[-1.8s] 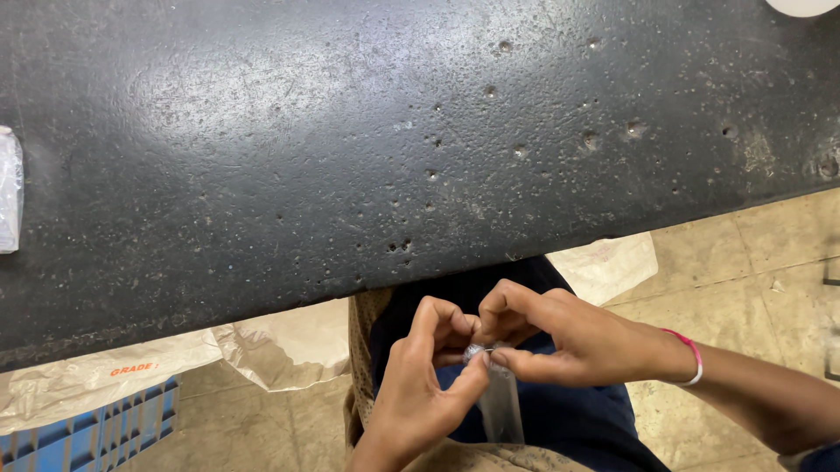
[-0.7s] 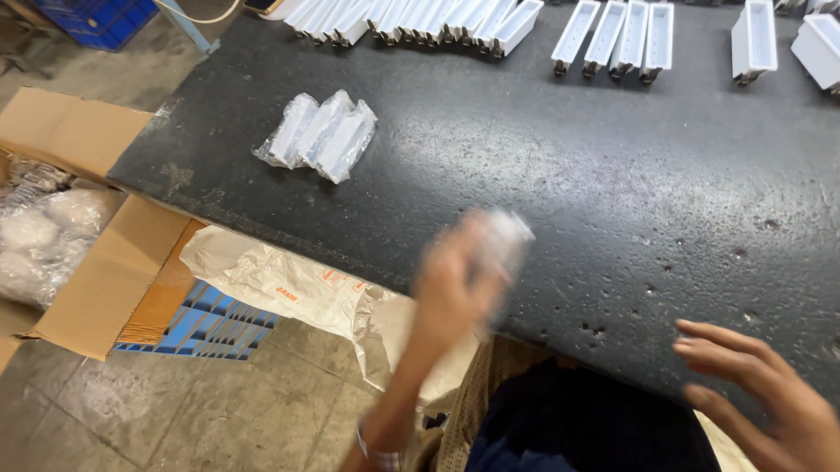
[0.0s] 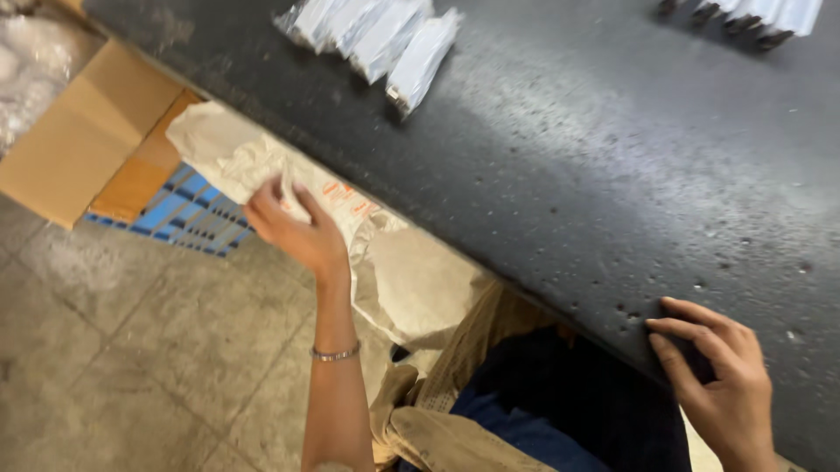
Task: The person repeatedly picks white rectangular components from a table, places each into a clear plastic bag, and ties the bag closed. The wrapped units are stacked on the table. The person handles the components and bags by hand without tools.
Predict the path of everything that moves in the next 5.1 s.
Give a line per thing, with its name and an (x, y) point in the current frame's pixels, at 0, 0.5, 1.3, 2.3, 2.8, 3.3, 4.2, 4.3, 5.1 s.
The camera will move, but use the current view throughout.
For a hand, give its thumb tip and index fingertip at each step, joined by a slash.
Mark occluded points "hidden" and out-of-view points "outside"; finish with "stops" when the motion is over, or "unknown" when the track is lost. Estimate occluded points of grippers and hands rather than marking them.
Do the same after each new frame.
clear plastic bag: hidden hidden (346, 292) outside (770, 98) (778, 107) (763, 136) (768, 156) (687, 178)
left hand: (297, 186)/(279, 176) (424, 289)/(415, 282) (344, 283)/(335, 270) (761, 141)/(777, 18) (714, 100)/(704, 30) (708, 87)/(702, 44) (698, 101)/(705, 67) (701, 111)/(722, 81) (704, 147)/(692, 105)
right hand: (656, 339)/(659, 322) (665, 339)/(666, 331) (650, 335)/(653, 319) (818, 141)/outside (815, 160)/(783, 148) (822, 163)/outside (770, 181)/(746, 147) (747, 189)/(730, 150) (647, 235)/(693, 151)

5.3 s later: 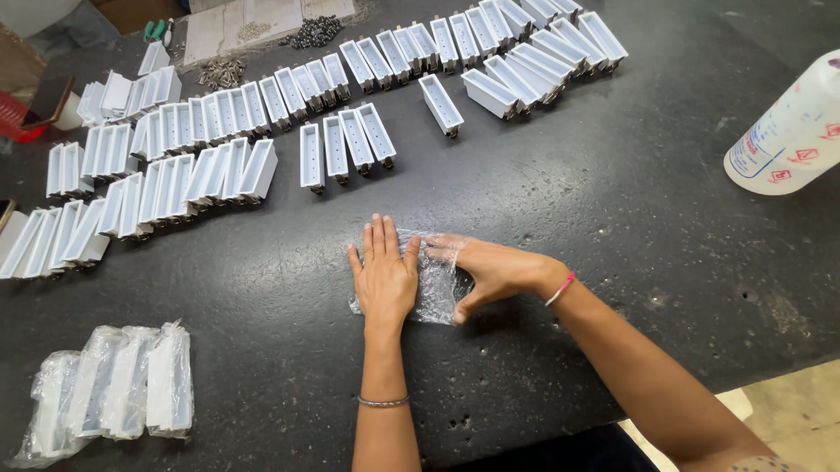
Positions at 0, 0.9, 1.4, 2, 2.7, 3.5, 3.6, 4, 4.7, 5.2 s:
clear plastic bag: (415, 278) (411, 266) (403, 260) (428, 258) (450, 258) (421, 233) (424, 227) (487, 360) outside outside
white rectangular component: (440, 104) (436, 109) (524, 257) (459, 234) (438, 257) (407, 244) (408, 245) (479, 382) outside outside
left hand: (415, 240)/(384, 219) (447, 236)/(407, 211) (444, 241)/(437, 219) (505, 259)/(499, 218) (423, 243)/(404, 242) (389, 242)/(383, 206) (395, 247)/(380, 211) (494, 420)/(461, 426) outside outside
right hand: (462, 324)/(424, 246) (431, 133)/(448, 122) (569, 247)/(567, 259) (505, 254)/(487, 249) (459, 292)/(460, 288) (521, 263)/(524, 237) (529, 286)/(513, 266) (516, 361)/(492, 329) outside/(523, 471) outside

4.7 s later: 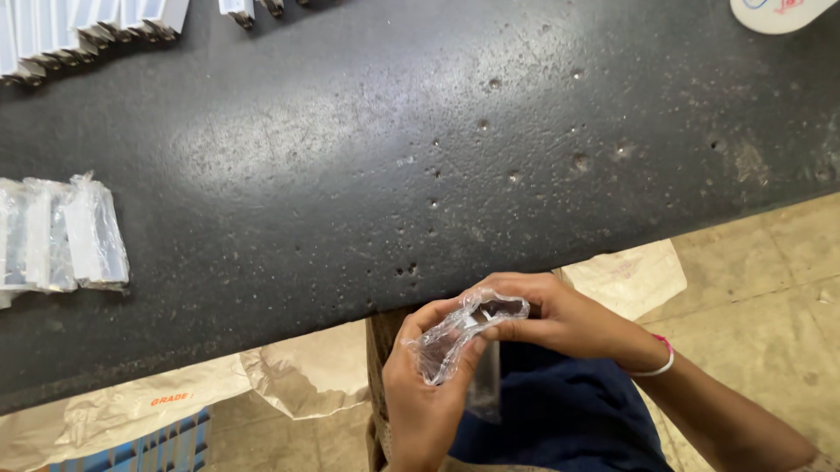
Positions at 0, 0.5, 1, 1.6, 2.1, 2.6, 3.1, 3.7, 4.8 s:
clear plastic bag: (466, 347) (475, 386) (491, 411) (507, 412) (505, 402) (505, 405) (506, 412) (502, 410) (508, 425)
white rectangular component: (482, 363) (494, 400) (508, 419) (516, 426) (511, 416) (513, 423) stops
left hand: (480, 343)/(452, 308) (451, 362)/(436, 359) (472, 395)/(458, 385) (503, 419)/(475, 397) (508, 439)/(488, 395) (502, 405)/(485, 391) (502, 403)/(482, 381) (493, 401)/(482, 391) (477, 404)/(490, 383)
right hand: (486, 333)/(463, 306) (476, 358)/(456, 341) (521, 393)/(486, 374) (514, 400)/(496, 381) (502, 389)/(488, 374) (508, 392)/(512, 375) (519, 403)/(500, 386) (535, 365)/(494, 374) (499, 393)/(491, 378)

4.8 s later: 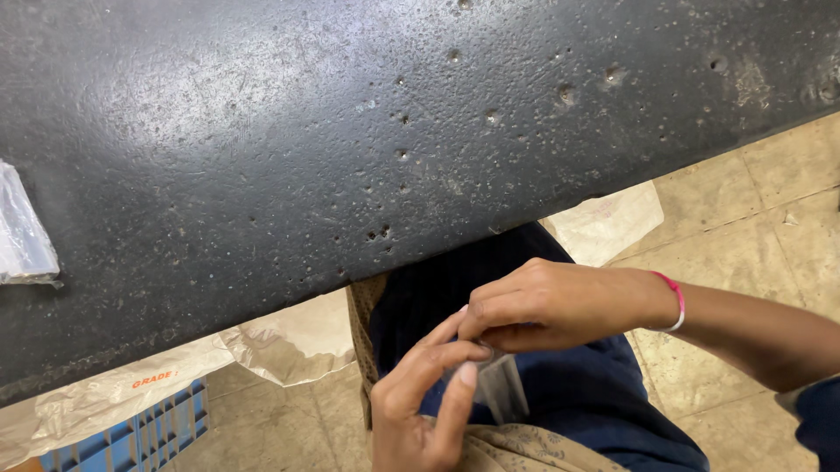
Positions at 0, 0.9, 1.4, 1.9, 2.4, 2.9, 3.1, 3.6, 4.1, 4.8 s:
clear plastic bag: (499, 384) (493, 375) (492, 375) (410, 270) (52, 172) outside stops
white rectangular component: (501, 388) (500, 382) (497, 380) (410, 275) (54, 176) outside stops
clear plastic bag: hidden hidden hidden hidden hidden hidden hidden hidden (246, 377) (388, 214)
left hand: (466, 369)/(478, 347) (470, 353)/(460, 325) (468, 358)/(454, 311) (397, 294)/(370, 245) (66, 161)/outside outside (234, 359)/(216, 363) (287, 308)/(281, 313) (274, 401)/(209, 392) (311, 168)/(311, 158)
right hand: (488, 356)/(479, 341) (494, 352)/(485, 335) (512, 379)/(499, 357) (509, 216)/(481, 196) (435, 182)/(424, 178) (432, 175)/(420, 172) (427, 175)/(418, 172) (426, 176)/(422, 178) (346, 307)/(321, 285) (467, 189)/(483, 178)

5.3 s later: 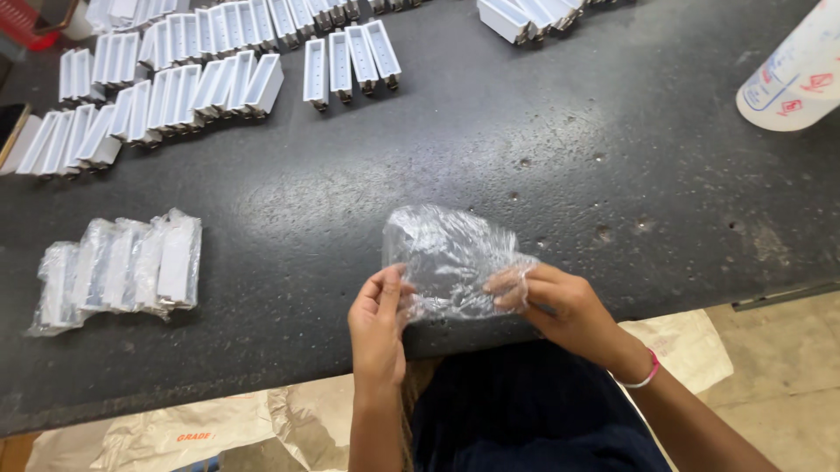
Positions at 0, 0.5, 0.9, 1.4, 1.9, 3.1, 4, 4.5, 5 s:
clear plastic bag: (453, 262) (453, 276) (440, 275) (440, 269) (398, 268) hidden hidden (387, 252) (387, 252)
white rectangular component: (503, 20) (503, 20) (503, 20) (503, 20) (503, 20) outside (540, 124) (556, 196) (572, 217)
white rectangular component: (525, 3) (525, 3) (525, 3) (525, 3) (525, 3) outside (570, 92) (590, 162) (594, 160)
left hand: (391, 273)/(403, 269) (391, 260)/(390, 263) (376, 266)/(376, 271) (371, 268)/(369, 273) (324, 258)/(321, 264) unknown
right hand: (511, 308)/(506, 305) (505, 304)/(461, 276) (477, 289)/(453, 253) (464, 291)/(426, 266) (399, 301)/(370, 245) outside unknown

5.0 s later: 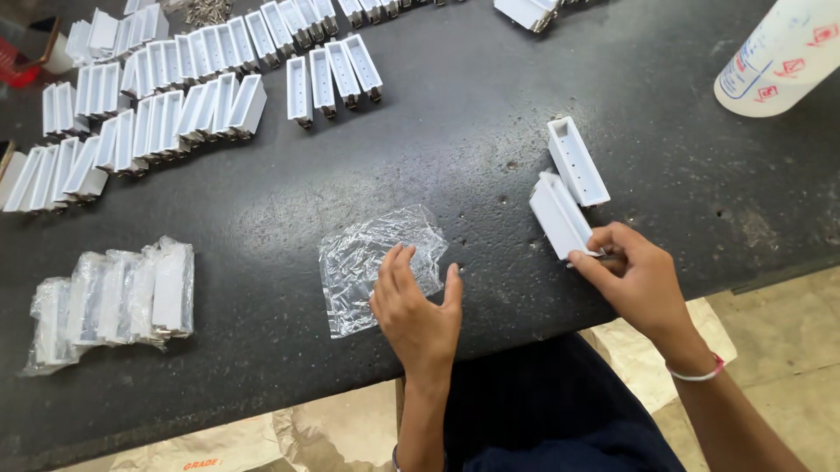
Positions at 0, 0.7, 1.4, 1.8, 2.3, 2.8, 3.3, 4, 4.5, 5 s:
clear plastic bag: (378, 267) (412, 274) (466, 297) (472, 298) (475, 303) (448, 306) (477, 319) (504, 402) (516, 447) (517, 458)
white rectangular component: (562, 218) (493, 307) (468, 291) (462, 294) (457, 300) (432, 320) (468, 327) (507, 396) (532, 438) (527, 448)
left hand: (446, 267)/(406, 249) (449, 300)/(441, 273) (527, 333)/(525, 311) (464, 316)/(455, 297) (426, 294)/(410, 284) (413, 319)/(392, 297) (443, 349)/(419, 356) (502, 458)/(470, 340) (492, 413)/(486, 402) (506, 416)/(497, 398)
right hand: (574, 260)/(585, 254) (543, 308)/(535, 312) (516, 327)/(500, 310) (511, 331)/(502, 314) (501, 341)/(487, 317) (533, 311)/(520, 281) (506, 329)/(486, 307) (524, 381)/(495, 348) (543, 419)/(506, 397) (538, 441)/(499, 402)

